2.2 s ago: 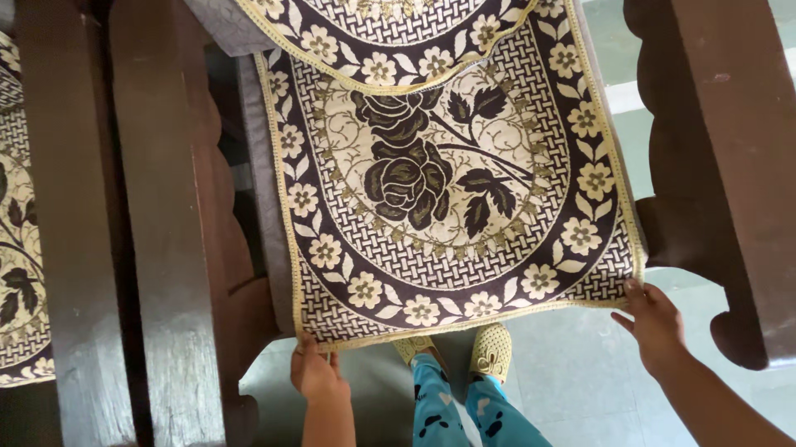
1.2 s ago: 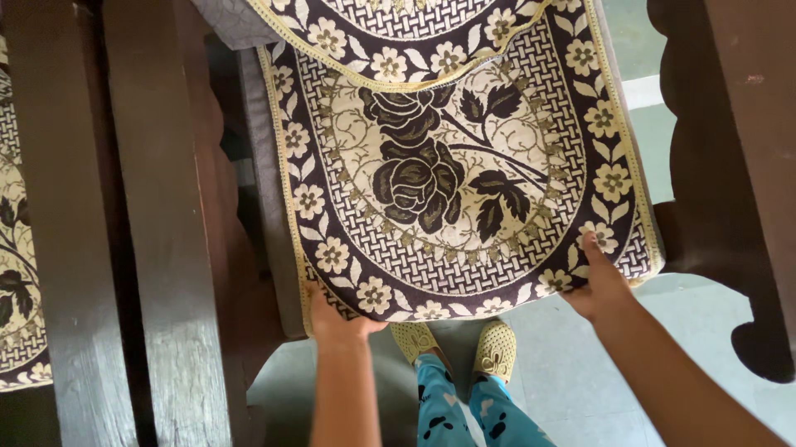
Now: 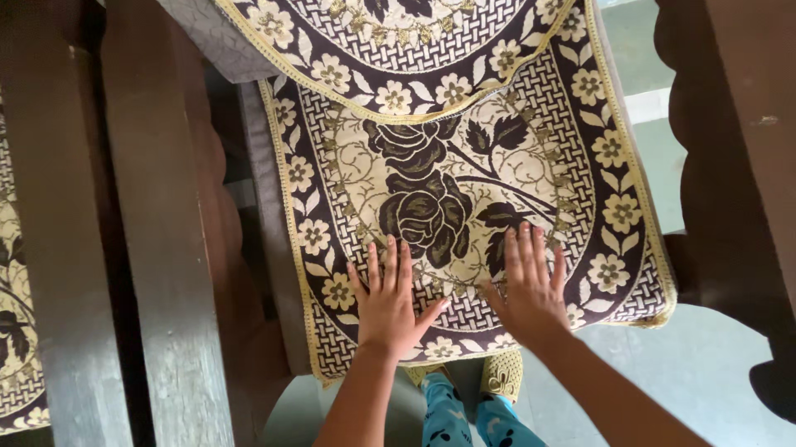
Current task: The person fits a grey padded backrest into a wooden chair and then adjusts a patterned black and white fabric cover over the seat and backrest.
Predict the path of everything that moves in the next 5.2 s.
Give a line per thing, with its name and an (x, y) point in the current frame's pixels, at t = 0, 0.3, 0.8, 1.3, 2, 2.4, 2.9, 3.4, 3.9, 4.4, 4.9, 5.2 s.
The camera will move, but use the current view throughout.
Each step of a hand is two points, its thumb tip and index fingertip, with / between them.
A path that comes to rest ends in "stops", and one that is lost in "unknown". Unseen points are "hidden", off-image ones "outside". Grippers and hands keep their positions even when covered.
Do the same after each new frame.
rose-patterned fabric seat cover: (460, 209) (450, 199) (441, 185) (431, 184) (455, 181) (455, 106) stops
rose-patterned fabric backrest cover: (400, 37) (400, 37) (400, 37) (400, 37) (400, 37) outside outside outside outside outside outside outside
grey padded backrest cushion: (218, 40) (218, 40) (218, 40) (218, 40) (218, 40) (218, 40) (218, 40) outside outside outside outside outside
left hand: (448, 298)/(404, 241) (435, 288)/(398, 240) (362, 215)/(328, 177) (351, 188)/(323, 155) (372, 160)/(303, 109) (340, 94)/(292, 89) outside unknown
right hand: (485, 283)/(518, 232) (481, 279)/(512, 225) (417, 229)/(433, 177) (393, 213)/(399, 163) (503, 138)/(497, 103) (495, 81)/(486, 46) outside unknown

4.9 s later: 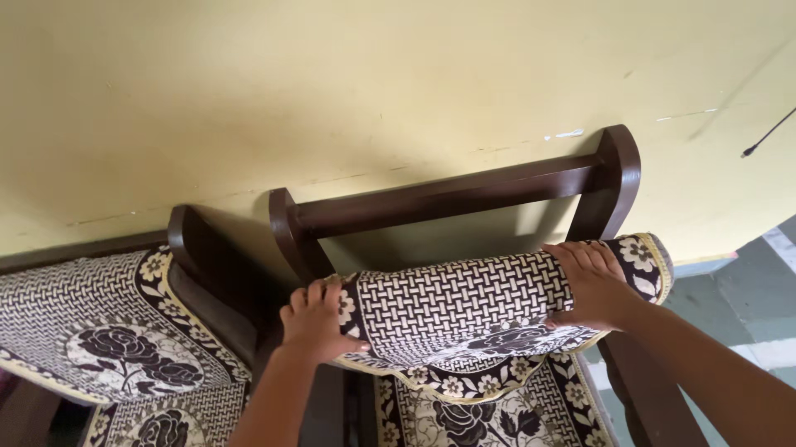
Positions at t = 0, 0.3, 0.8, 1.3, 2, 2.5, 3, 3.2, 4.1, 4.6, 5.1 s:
rose-patterned fabric backrest cover: (479, 317) (485, 323) (484, 323) (479, 317) (484, 278) (492, 288) (493, 267) (498, 271) (472, 245) stops
grey padded backrest cushion: (342, 365) (290, 332) (300, 326) (294, 325) (273, 289) (270, 278) (255, 245) (258, 246) (288, 319) (299, 319) (303, 333)
left hand: (366, 348)/(337, 279) (365, 354)/(336, 285) (395, 350)/(395, 277) (389, 335)/(391, 276) (388, 292)/(383, 230) (383, 283)/(384, 224) (380, 273)/(381, 204) (388, 288)/(390, 216) (389, 346)/(394, 345) (380, 341)/(397, 310) (378, 345)/(390, 315)
right hand: (548, 327)/(545, 244) (551, 335)/(546, 251) (558, 332)/(534, 250) (542, 320)/(530, 253) (564, 267)/(545, 188) (535, 326)/(579, 260) (517, 309)/(487, 316) (520, 316)/(488, 319) (526, 317)/(489, 318) (547, 305)/(512, 317) (555, 300)/(524, 293)

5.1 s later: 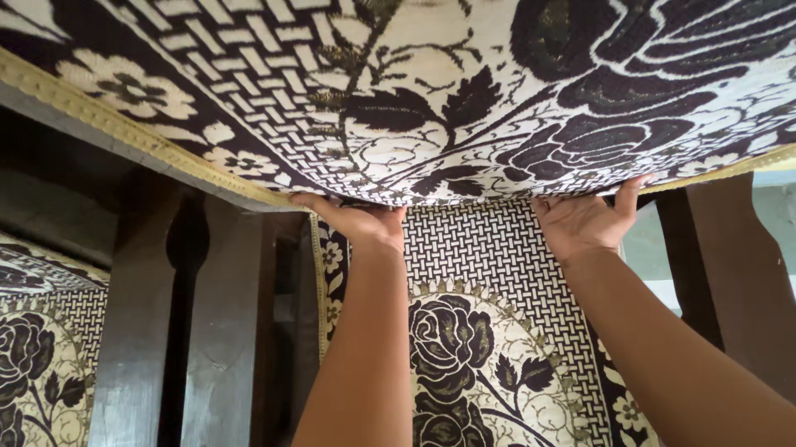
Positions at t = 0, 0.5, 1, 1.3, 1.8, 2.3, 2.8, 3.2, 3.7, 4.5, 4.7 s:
rose-patterned fabric backrest cover: (498, 87) (506, 77) (503, 77) (502, 82) (503, 83) (492, 83) (492, 91) (498, 83) (497, 95) (517, 108) (516, 125)
grey padded backrest cushion: (137, 155) (139, 142) (133, 146) (132, 154) (140, 162) (125, 152) (119, 180) (114, 143) (106, 170) (132, 106) (144, 121)
left hand: (290, 205)/(332, 165) (289, 198)/(324, 175) (247, 197)/(285, 156) (245, 192)/(304, 187) (231, 209)/(271, 180) (212, 207)/(245, 175) (220, 211)/(248, 178) (215, 205)/(242, 175) (224, 236)/(254, 207) (273, 244)/(293, 220) (335, 260)/(342, 256)
right hand: (651, 175)/(574, 167) (646, 177)/(604, 172) (760, 146)/(678, 126) (747, 158)/(689, 142) (761, 170)/(684, 135) (712, 113)/(639, 111) (755, 136)/(681, 131) unknown

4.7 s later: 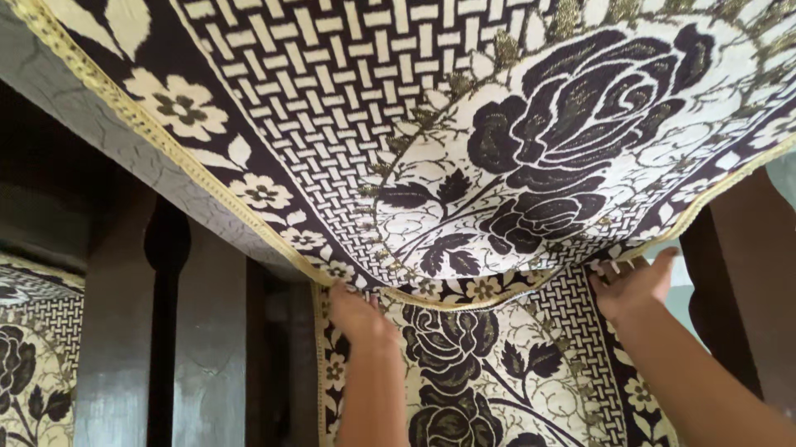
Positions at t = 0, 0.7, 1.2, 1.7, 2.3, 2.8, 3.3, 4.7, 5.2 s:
rose-patterned fabric backrest cover: (498, 143) (497, 155) (492, 150) (482, 142) (485, 177) (483, 168) (489, 159) (512, 134) (499, 121)
grey padded backrest cushion: (143, 168) (151, 202) (171, 202) (196, 222) (182, 237) (182, 221) (172, 205) outside (40, 93)
left hand: (333, 285)/(340, 280) (354, 292)/(386, 289) (345, 295)/(380, 278) (342, 290)/(383, 252) (340, 290)/(378, 256) (341, 266)/(376, 247) (348, 273)/(380, 276) (256, 196)/(299, 168) (297, 238)/(327, 255)
right hand: (670, 252)/(628, 255) (590, 272)/(563, 276) (627, 256)/(574, 253) (623, 253)/(572, 258) (611, 248)/(554, 223) (605, 248)/(549, 229) (609, 234)/(558, 208) (757, 159)/(679, 202) (655, 189)/(626, 226)

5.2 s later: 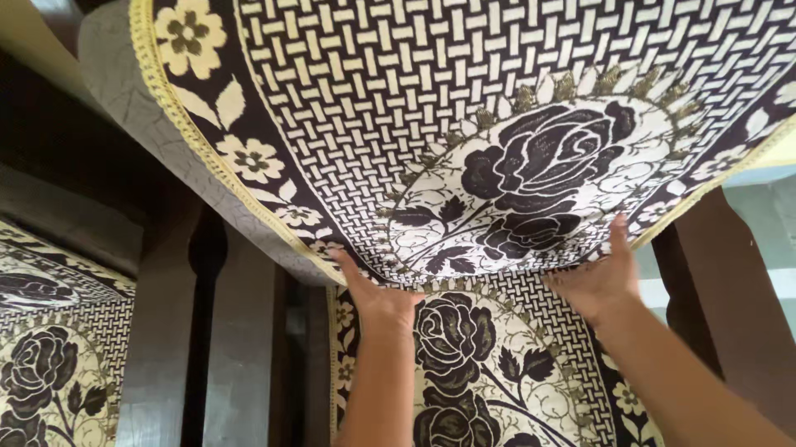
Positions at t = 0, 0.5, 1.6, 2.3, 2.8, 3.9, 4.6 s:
rose-patterned fabric backrest cover: (498, 155) (505, 167) (525, 132) (516, 134) (521, 129) (539, 120) (572, 77)
grey padded backrest cushion: (174, 155) (140, 137) (172, 150) (172, 150) (172, 150) outside hidden
left hand: (324, 250)/(345, 265) (353, 241)/(387, 263) outside outside outside outside outside
right hand: (629, 218)/(609, 247) (588, 221)/(541, 245) (748, 38)/(777, 13) outside outside outside outside

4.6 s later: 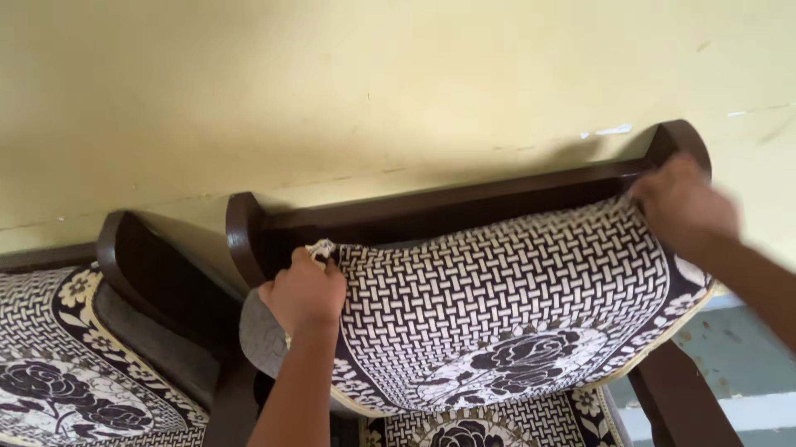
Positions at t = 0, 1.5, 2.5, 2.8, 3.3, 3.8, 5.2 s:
rose-patterned fabric backrest cover: (498, 325) (503, 329) (514, 337) (514, 336) (508, 334) (509, 334) (500, 327)
grey padded backrest cushion: (261, 338) (297, 382) (279, 395) (287, 399) (289, 397) (295, 400) (253, 331)
left hand: (329, 264)/(313, 264) (290, 274)/(277, 278) (322, 293)/(295, 298) (319, 293)/(298, 297) (313, 295)/(293, 297) (315, 291)/(292, 291) (476, 344)/(470, 251)
right hand: (641, 195)/(635, 197) (645, 200)/(651, 198) (690, 189)/(683, 186) (661, 208)/(654, 210) (684, 227)/(690, 226) (680, 214)/(688, 196) (566, 325)/(551, 237)

